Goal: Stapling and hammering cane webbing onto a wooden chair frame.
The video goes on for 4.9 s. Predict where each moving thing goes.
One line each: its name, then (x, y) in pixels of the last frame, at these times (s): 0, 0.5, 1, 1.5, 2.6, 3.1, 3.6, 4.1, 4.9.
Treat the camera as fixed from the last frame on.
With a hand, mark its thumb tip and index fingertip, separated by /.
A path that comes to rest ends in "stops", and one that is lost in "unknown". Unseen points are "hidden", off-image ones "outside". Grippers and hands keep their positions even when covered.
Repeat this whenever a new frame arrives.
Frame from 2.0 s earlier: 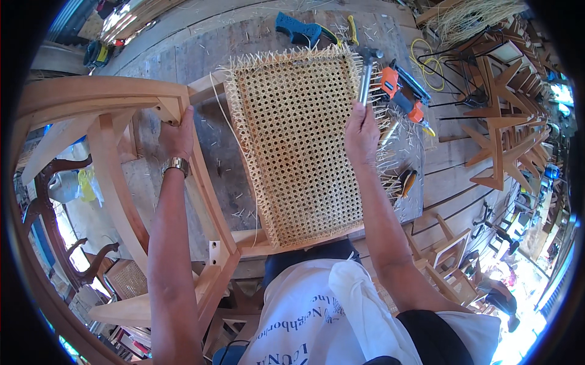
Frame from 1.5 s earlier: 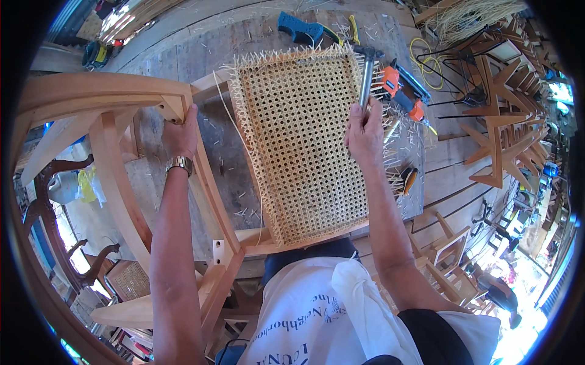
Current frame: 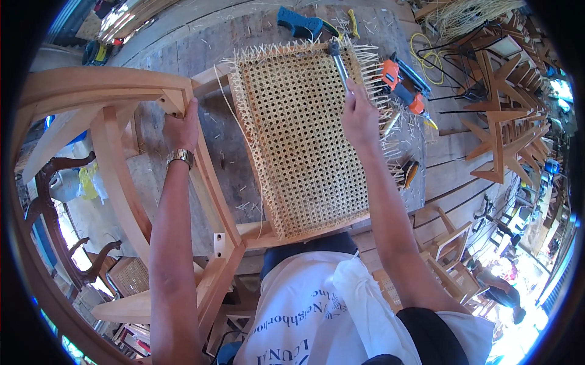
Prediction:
metal-handled hammer: (342, 69) (337, 66) (326, 72) (332, 74) (306, 74) (313, 62) (300, 78) (298, 69) (279, 72)
right hand: (351, 95)/(351, 82) (346, 98)/(346, 86) (338, 96)/(337, 83) (337, 97)/(338, 84) (318, 95)/(318, 85) (326, 91)/(327, 79) (312, 94)/(312, 83) (309, 95)/(309, 85) (297, 96)/(297, 86)

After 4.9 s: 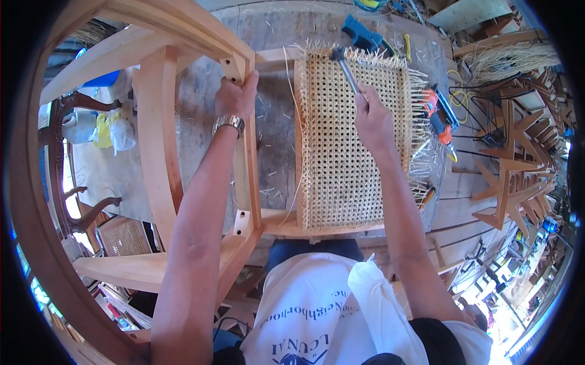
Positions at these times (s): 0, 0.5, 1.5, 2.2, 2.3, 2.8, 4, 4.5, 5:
metal-handled hammer: (347, 74) (340, 75) (341, 79) (327, 77) (329, 78) (329, 95) hidden hidden hidden
orange pneumatic staple gun: (440, 114) (440, 114) (440, 114) (440, 114) (440, 114) (440, 114) (440, 114) (439, 114) (474, 140)
right hand: (359, 100)/(360, 91) (349, 101)/(349, 89) (354, 103)/(355, 89) (342, 100)/(341, 86) (345, 104)/(343, 89) (350, 124)/(349, 108) (436, 141)/(445, 125) (436, 132)/(442, 123) (470, 148)/(469, 150)

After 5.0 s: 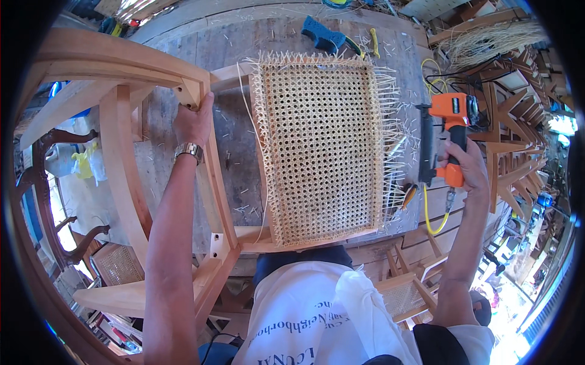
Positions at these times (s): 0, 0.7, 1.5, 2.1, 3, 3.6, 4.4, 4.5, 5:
orange pneumatic staple gun: (448, 135) (342, 99) (346, 94) (332, 90) (320, 88) (390, 109) (404, 117) (394, 113) (346, 91)
right hand: (447, 140)/(447, 142) (342, 107)/(347, 105) (347, 98)/(351, 97) (332, 95)/(336, 94) (321, 93)/(324, 94) (393, 114)/(394, 113) (394, 122)/(393, 120) (386, 118)/(385, 117) (341, 96)/(344, 94)

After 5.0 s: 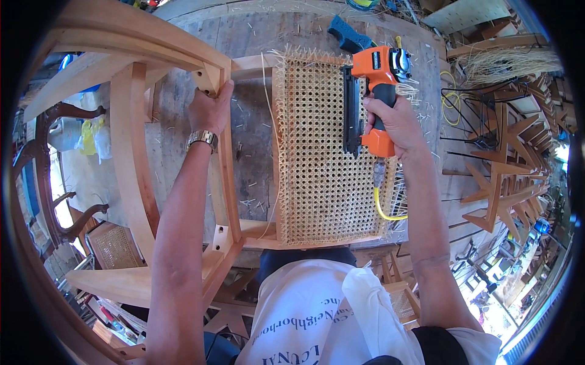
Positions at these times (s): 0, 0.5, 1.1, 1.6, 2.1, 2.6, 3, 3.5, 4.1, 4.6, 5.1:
orange pneumatic staple gun: (375, 99) (402, 105) (410, 108) (403, 101) (401, 100) (398, 99) (396, 99) (388, 101) (415, 124) (457, 117) (432, 102)
right hand: (366, 102)/(368, 100) (399, 106)/(400, 107) (398, 107)/(399, 107) (392, 104)/(394, 103) (392, 103)/(393, 103) (390, 103)/(392, 103) (386, 102)/(389, 102) (374, 102)/(377, 103) (410, 113)/(413, 115) (453, 121)/(459, 107) (420, 114)/(432, 93)

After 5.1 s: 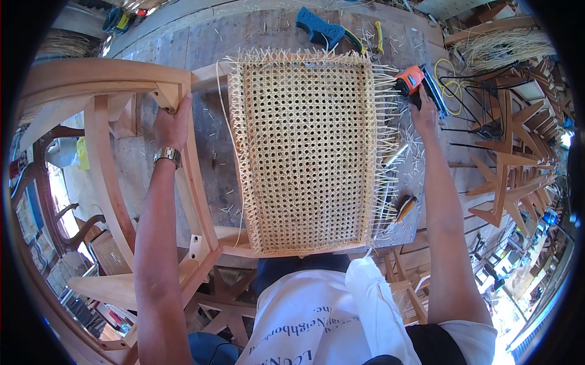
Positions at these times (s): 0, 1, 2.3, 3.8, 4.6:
metal-handled hammer: hidden hidden (370, 88) (326, 82) (297, 79)
right hand: (411, 106)/(422, 82) (382, 183)/(393, 176) (365, 121)/(365, 118) (337, 107)/(340, 89) (311, 106)/(311, 89)

